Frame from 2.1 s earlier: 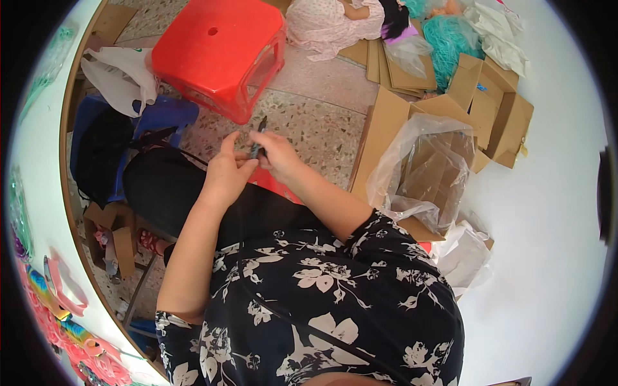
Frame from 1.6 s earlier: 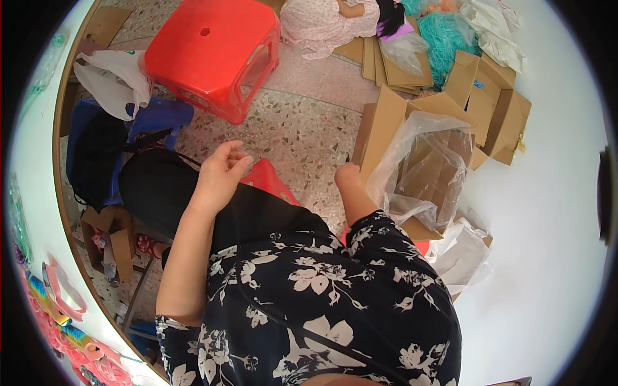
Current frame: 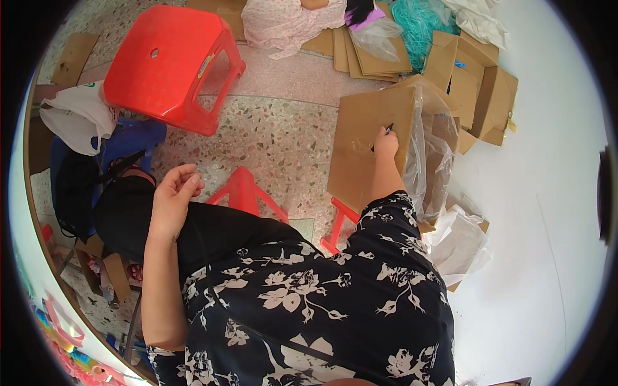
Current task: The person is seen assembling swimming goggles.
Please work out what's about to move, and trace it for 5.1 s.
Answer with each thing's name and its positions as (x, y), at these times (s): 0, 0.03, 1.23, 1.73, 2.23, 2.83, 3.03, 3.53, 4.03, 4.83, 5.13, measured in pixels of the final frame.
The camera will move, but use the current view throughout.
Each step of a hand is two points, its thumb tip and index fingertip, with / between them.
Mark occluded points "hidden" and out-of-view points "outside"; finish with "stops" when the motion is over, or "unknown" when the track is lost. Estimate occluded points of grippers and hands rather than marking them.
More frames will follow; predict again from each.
black marker pen: (383, 136) (383, 136) (383, 136) (382, 135) (382, 135) (383, 136) (378, 136) (276, 140) (161, 180) (157, 179) (153, 186)
right hand: (381, 127)/(386, 135) (381, 127)/(386, 135) (381, 127)/(385, 135) (380, 127)/(384, 134) (379, 127)/(384, 134) (381, 128)/(385, 135) (375, 128)/(379, 135) (273, 131)/(274, 137) (165, 171)/(163, 169) (149, 152)/(145, 151) (145, 163)/(140, 162)

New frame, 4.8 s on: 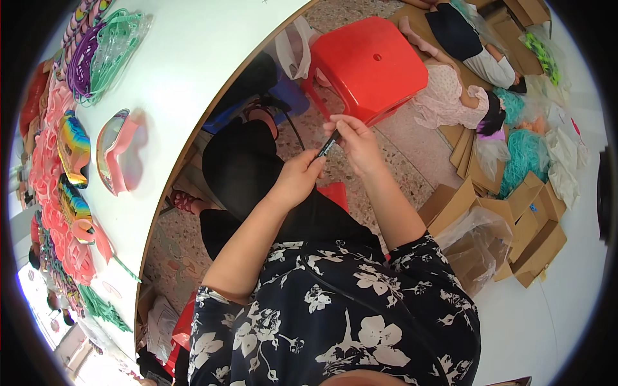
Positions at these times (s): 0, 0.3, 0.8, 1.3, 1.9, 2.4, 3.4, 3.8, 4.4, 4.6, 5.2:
black marker pen: (328, 144) (321, 146) (311, 140) (305, 87) hidden hidden hidden hidden hidden hidden hidden
pink goggles with mirrored lens: (118, 152) (118, 152) (118, 152) (118, 152) (118, 152) (118, 152) (134, 191) (180, 267) (196, 284) (196, 287) (206, 298)
left hand: (322, 160)/(323, 160) (318, 158)/(315, 152) (308, 156)/(303, 148) (297, 160)/(283, 142) (293, 166)/(289, 154) (249, 252)/(246, 243) (178, 275)/(139, 273) (203, 281)/(154, 273) (216, 297)/(180, 295) (215, 299)/(182, 297) (215, 302)/(189, 297)
right hand: (342, 122)/(334, 117) (329, 125)/(323, 120) (315, 129)/(308, 122) (296, 64)/(291, 75) (294, 100)/(296, 94) (145, 128)/(109, 93) (154, 189)/(116, 158) (205, 269)/(165, 241) (217, 285)/(184, 262) (219, 287)/(184, 265) (224, 308)/(187, 271)

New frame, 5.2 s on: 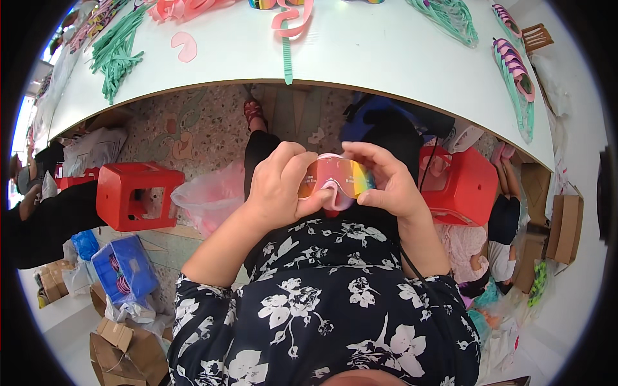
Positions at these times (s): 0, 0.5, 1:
pink goggles with mirrored lens: (336, 179) (340, 183) (345, 197)
left hand: (330, 192)/(315, 158) (335, 199)/(325, 160) (340, 210)/(333, 174)
right hand: (357, 206)/(348, 145) (364, 187)/(343, 157) (350, 186)/(343, 175)

